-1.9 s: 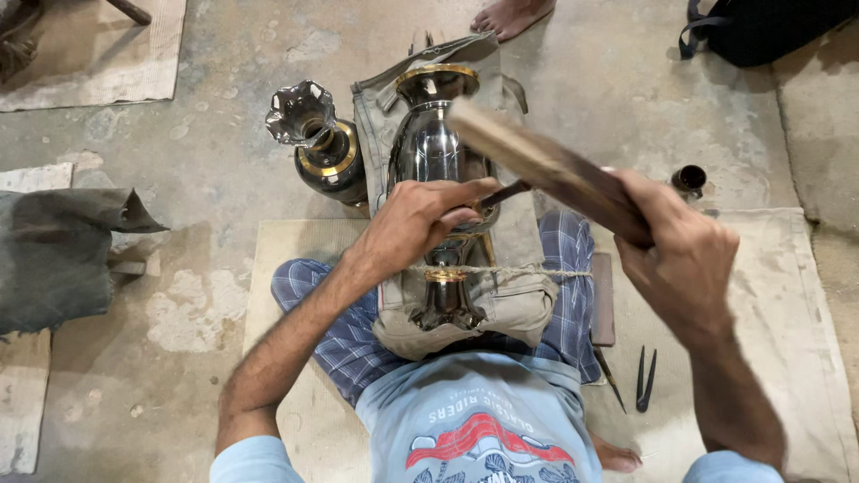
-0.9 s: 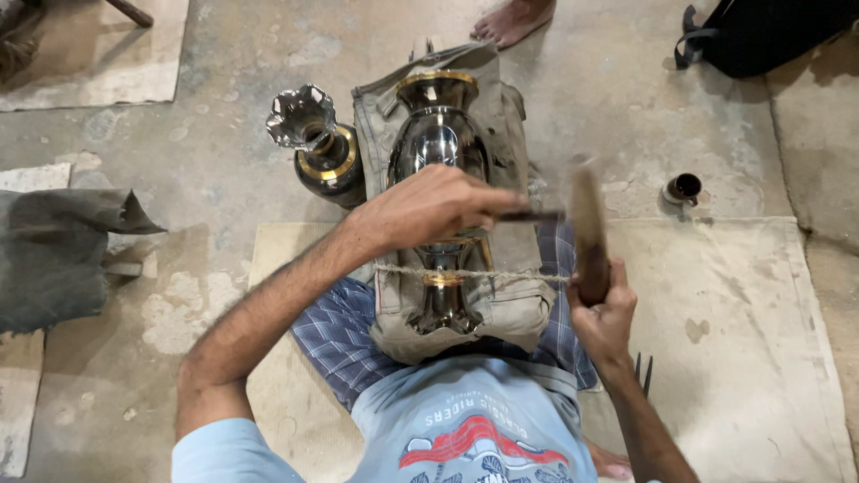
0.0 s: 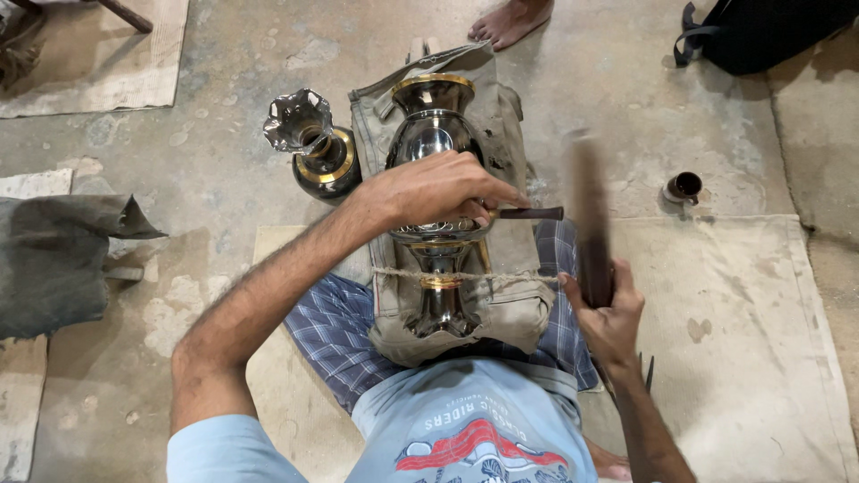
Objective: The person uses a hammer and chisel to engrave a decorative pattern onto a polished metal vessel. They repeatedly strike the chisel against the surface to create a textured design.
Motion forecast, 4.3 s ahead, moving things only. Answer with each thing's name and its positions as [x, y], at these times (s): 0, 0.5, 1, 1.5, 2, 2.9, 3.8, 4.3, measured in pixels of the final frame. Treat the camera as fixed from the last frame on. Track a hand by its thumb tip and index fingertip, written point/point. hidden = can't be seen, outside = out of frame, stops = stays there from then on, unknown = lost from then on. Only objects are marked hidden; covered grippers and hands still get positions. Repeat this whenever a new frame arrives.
flat wooden mallet stick: [591, 228] [615, 200] [621, 157] [599, 147] [570, 125] [611, 114] [638, 190] [657, 224]
dark metal chisel: [515, 213] [513, 192] [504, 180] [444, 175] [449, 172] [472, 173] [513, 197] [516, 214]
left hand: [483, 217]/[523, 199] [484, 212]/[516, 176] [482, 210]/[503, 168] [467, 200]/[449, 151] [466, 199]/[442, 156] [473, 205]/[468, 157] [475, 214]/[513, 180] [486, 227]/[522, 197]
right hand: [564, 279]/[588, 261] [589, 257]/[616, 233] [626, 220]/[640, 179] [614, 207]/[632, 147] [627, 145]/[580, 92] [638, 168]/[616, 92] [616, 247]/[631, 202] [603, 260]/[628, 226]

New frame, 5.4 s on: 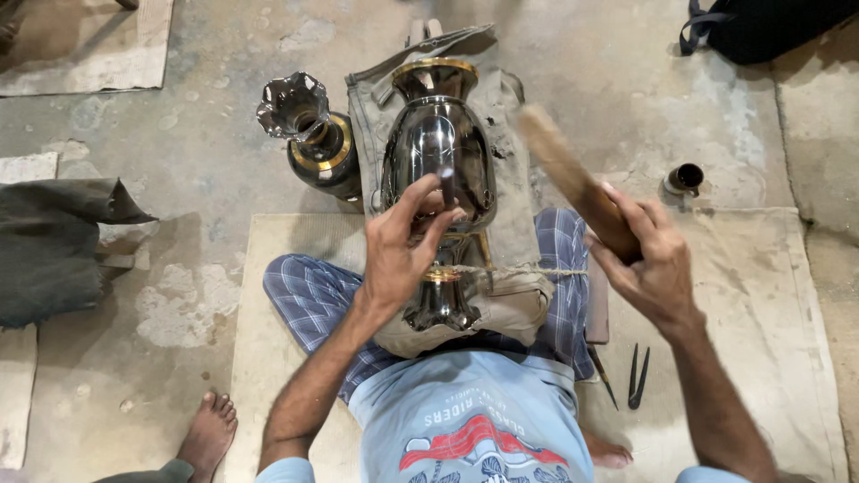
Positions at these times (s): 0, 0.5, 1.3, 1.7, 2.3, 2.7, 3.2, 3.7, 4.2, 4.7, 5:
flat wooden mallet stick: [591, 199] [610, 159] [633, 174] [617, 164] [605, 155] [642, 172] [618, 195] [604, 219] [596, 242] [612, 176] [609, 122]
dark metal chisel: [447, 196] [448, 205] [434, 201] [435, 204] [442, 193] [444, 183] [491, 198] [503, 204] [509, 195] [471, 150] [471, 151]
left hand: [455, 214]/[442, 174] [451, 217]/[444, 185] [450, 213]/[427, 182] [450, 214]/[429, 191] [455, 210]/[433, 176] [464, 205]/[451, 165] [475, 218]/[498, 178] [475, 223]/[509, 188] [477, 209]/[517, 187] [470, 190]/[466, 135] [468, 191]/[465, 139]
right hand: [587, 244]/[609, 191] [626, 191]/[630, 144] [639, 167]/[591, 140] [631, 167]/[599, 121] [634, 159]/[590, 118] [654, 174]/[625, 140] [642, 210]/[645, 167] [618, 236]/[635, 204] [590, 264]/[610, 229] [590, 232]/[610, 188] [613, 174]/[631, 123]

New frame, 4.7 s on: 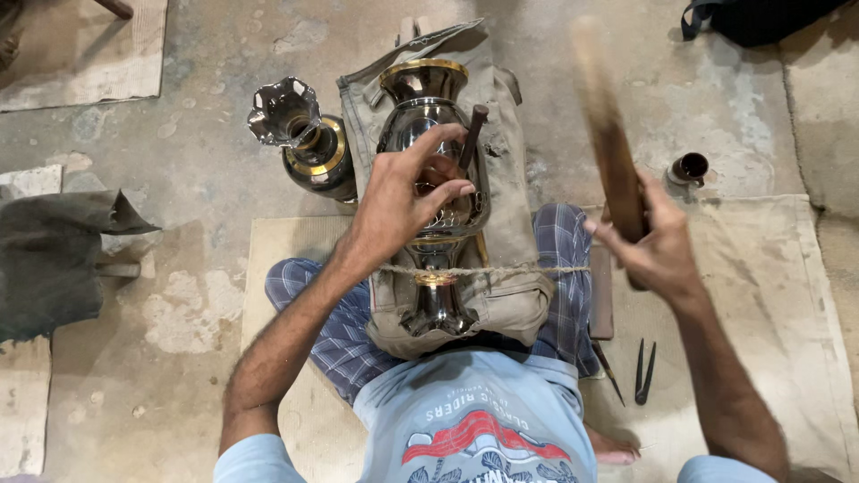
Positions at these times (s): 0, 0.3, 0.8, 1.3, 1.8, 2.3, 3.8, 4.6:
flat wooden mallet stick: [615, 168] [609, 113] [594, 115] [631, 119] [620, 171] [616, 223] [656, 137] [613, 152]
dark metal chisel: [468, 148] [468, 149] [471, 148] [497, 162] [506, 176] [510, 195] [504, 167] [496, 161]
left hand: [469, 187]/[462, 132] [466, 189]/[461, 137] [466, 188]/[465, 136] [476, 196]/[492, 144] [479, 206]/[504, 159] [483, 209]/[523, 179] [484, 196]/[506, 149] [480, 197]/[494, 143]
right hand: [594, 225]/[613, 179] [615, 166]/[632, 113] [630, 147]/[615, 74] [624, 191]/[649, 134] [607, 226]/[630, 174] [588, 253]/[617, 218] [603, 209]/[623, 172] [613, 182]/[619, 138]

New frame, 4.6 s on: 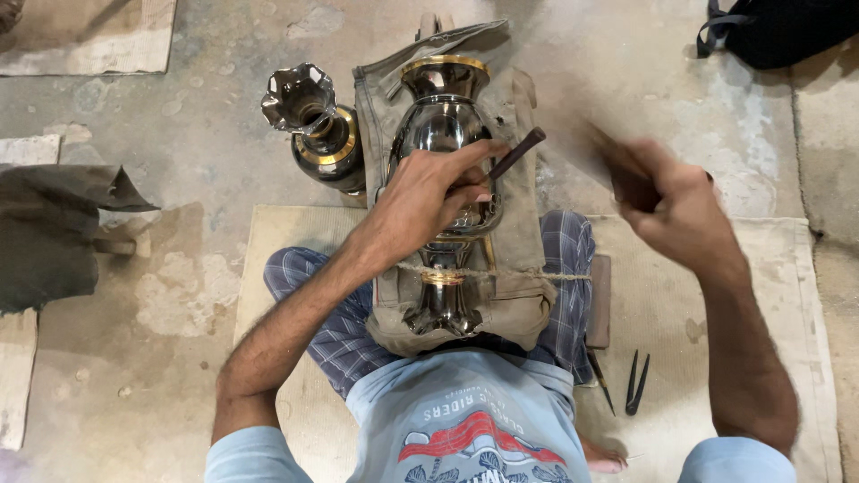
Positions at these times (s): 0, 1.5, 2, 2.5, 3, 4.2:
flat wooden mallet stick: [620, 164] [632, 119] [616, 62] [614, 76] [638, 107] [577, 223]
dark metal chisel: [505, 164] [466, 149] [452, 147] [459, 146] [493, 151] [517, 184]
left hand: [486, 199]/[505, 145] [468, 186]/[460, 135] [464, 180]/[444, 128] [466, 179]/[453, 122] [478, 186]/[491, 134] [488, 203]/[526, 170]
right hand: [617, 193]/[627, 150] [661, 147]/[619, 78] [637, 108]/[608, 50] [648, 105]/[606, 47] [638, 156]/[641, 95] [590, 268]/[601, 214]

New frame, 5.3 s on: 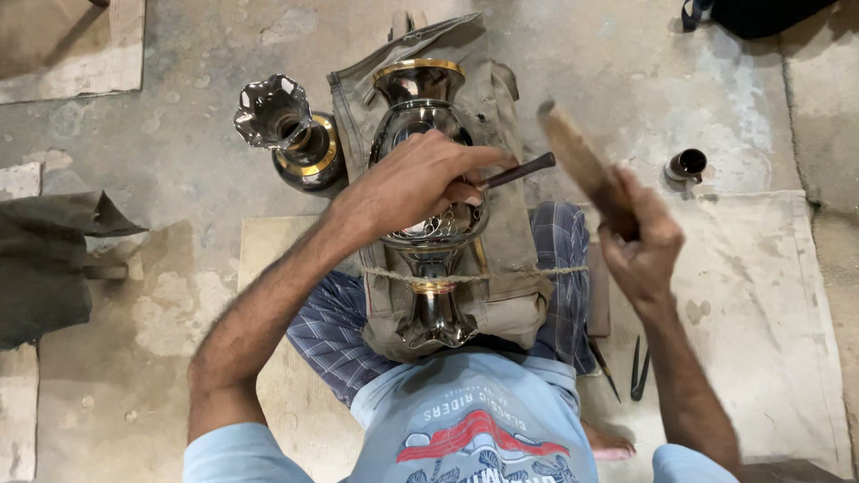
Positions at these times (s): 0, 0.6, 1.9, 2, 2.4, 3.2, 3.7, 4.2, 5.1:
flat wooden mallet stick: [600, 185] [643, 93] [619, 163] [619, 160] [562, 197] [540, 169] [590, 178] [568, 190] [551, 172]
dark metal chisel: [507, 176] [477, 147] [471, 146] [446, 139] [327, 163] [368, 183] [335, 179] [420, 128] [485, 148]
left hand: [469, 194]/[502, 160] [466, 188]/[471, 132] [459, 183]/[466, 133] [442, 173]/[438, 123] [340, 166]/[339, 159] [383, 171]/[399, 168] [342, 170]/[357, 168] [432, 157]/[422, 95] [462, 181]/[491, 131]
right hand: [602, 216]/[619, 178] [626, 156]/[648, 101] [641, 196]/[635, 140] [627, 206]/[633, 156] [541, 245]/[541, 207] [530, 214]/[512, 167] [541, 229]/[543, 201] [515, 238]/[521, 233] [569, 218]/[583, 164]

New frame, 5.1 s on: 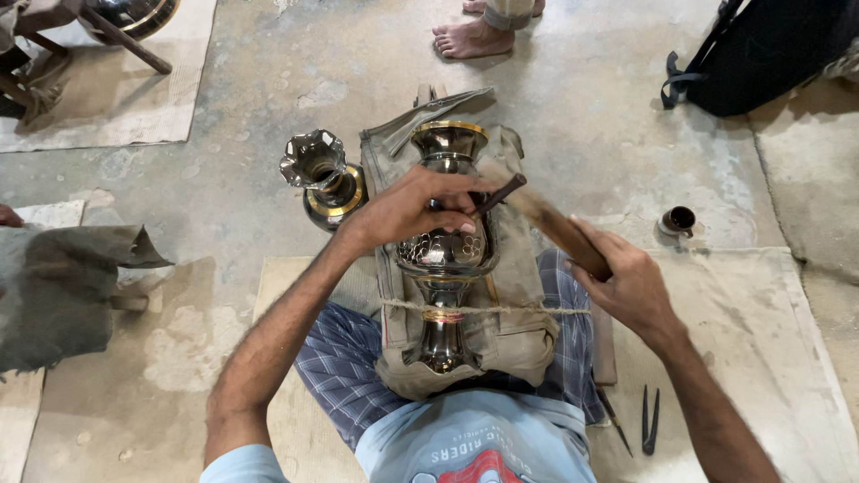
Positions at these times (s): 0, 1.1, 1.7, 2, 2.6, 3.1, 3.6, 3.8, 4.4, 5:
flat wooden mallet stick: [553, 225] [605, 167] [559, 112] [579, 132] [623, 144] [608, 193] [602, 244] [595, 247] [596, 232] [635, 139]
dark metal chisel: [493, 200] [485, 194] [437, 196] [442, 198] [486, 193] [503, 215] [511, 237] [513, 248] [507, 233] [490, 207]
left hand: [470, 229]/[497, 185] [473, 228]/[490, 180] [461, 220]/[447, 171] [462, 222]/[453, 171] [473, 230]/[485, 177] [481, 237]/[507, 202] [488, 252]/[518, 225] [487, 258]/[521, 239] [485, 247]/[517, 221] [476, 237]/[491, 191]
right hand: [571, 269]/[582, 219] [621, 218]/[627, 151] [600, 162]/[569, 98] [608, 172]/[583, 102] [623, 220]/[627, 148] [617, 238]/[631, 197] [609, 260]/[629, 231] [606, 260]/[626, 233] [620, 253]/[637, 209] [623, 214]/[627, 161]

